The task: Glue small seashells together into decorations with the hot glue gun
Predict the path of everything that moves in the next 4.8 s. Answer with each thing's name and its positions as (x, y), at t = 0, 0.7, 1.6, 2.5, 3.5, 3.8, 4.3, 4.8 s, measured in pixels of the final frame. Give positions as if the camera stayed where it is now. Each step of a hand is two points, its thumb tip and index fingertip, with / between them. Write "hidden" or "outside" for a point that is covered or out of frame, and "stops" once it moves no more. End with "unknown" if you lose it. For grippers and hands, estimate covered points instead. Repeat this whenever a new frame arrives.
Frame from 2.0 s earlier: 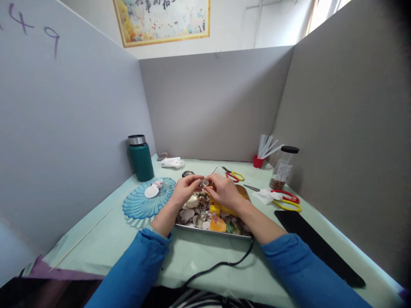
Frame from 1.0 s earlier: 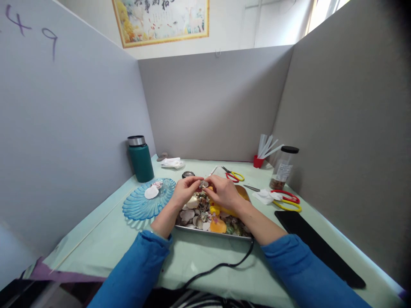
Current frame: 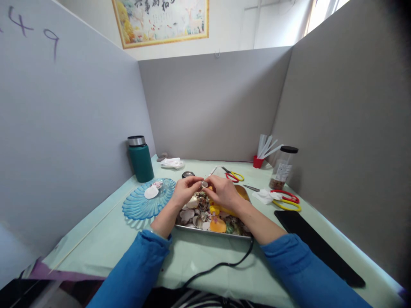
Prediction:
small glued seashell ornament: (204, 184) (205, 180) (181, 174) (155, 204) stops
yellow hot glue gun: (216, 210) (216, 210) (216, 210) (216, 210) (216, 210) (216, 210) (215, 203) (225, 183)
left hand: (203, 182)/(204, 180) (206, 184)/(207, 177) (184, 175)/(184, 170) (162, 186)/(160, 189) (195, 204)/(200, 197) (190, 194)/(194, 193) (189, 193)/(192, 191) (192, 191)/(196, 190)
right hand: (205, 189)/(206, 186) (207, 185)/(206, 182) (208, 181)/(206, 177) (209, 182)/(207, 186) (210, 182)/(209, 189) (212, 179)/(214, 187) (218, 218)/(225, 204) (230, 187)/(231, 192)

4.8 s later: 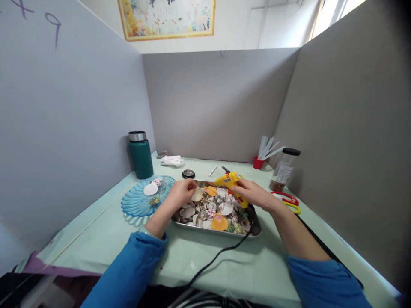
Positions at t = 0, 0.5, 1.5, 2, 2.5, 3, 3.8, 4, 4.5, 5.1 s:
yellow hot glue gun: (231, 182) (233, 182) (241, 169) (241, 170) (235, 174) (229, 177) (229, 175) (228, 175) (228, 176) (224, 177)
cream scallop shell: (197, 195) (198, 200) hidden hidden (195, 202) (197, 201) (202, 204) (202, 204) (201, 205) (211, 190)
left hand: (193, 189)/(197, 188) (200, 191)/(202, 190) (221, 207)/(227, 199) (216, 196)/(217, 197) (197, 196)/(200, 194) (199, 196)/(203, 194) (200, 187)/(201, 189) (200, 192)/(198, 192) (202, 200)/(200, 197) (214, 191)/(209, 189)
right hand: (232, 186)/(233, 191) (228, 189)/(234, 189) (234, 174)/(236, 173) (235, 175)/(236, 174) (230, 179)/(232, 178) (224, 184)/(227, 185) (222, 185)/(224, 184) (222, 185)/(224, 184) (223, 186)/(223, 185) (218, 190)/(220, 188)

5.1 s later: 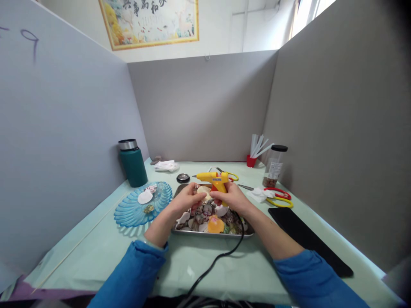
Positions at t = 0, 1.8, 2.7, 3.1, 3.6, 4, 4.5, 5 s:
cream scallop shell: (204, 193) hidden (208, 190) (207, 198) (195, 186) stops
left hand: (207, 193)/(203, 192) (208, 200)/(211, 197) (198, 201)/(203, 195) (206, 193)/(205, 195) (193, 186)/(193, 186) stops

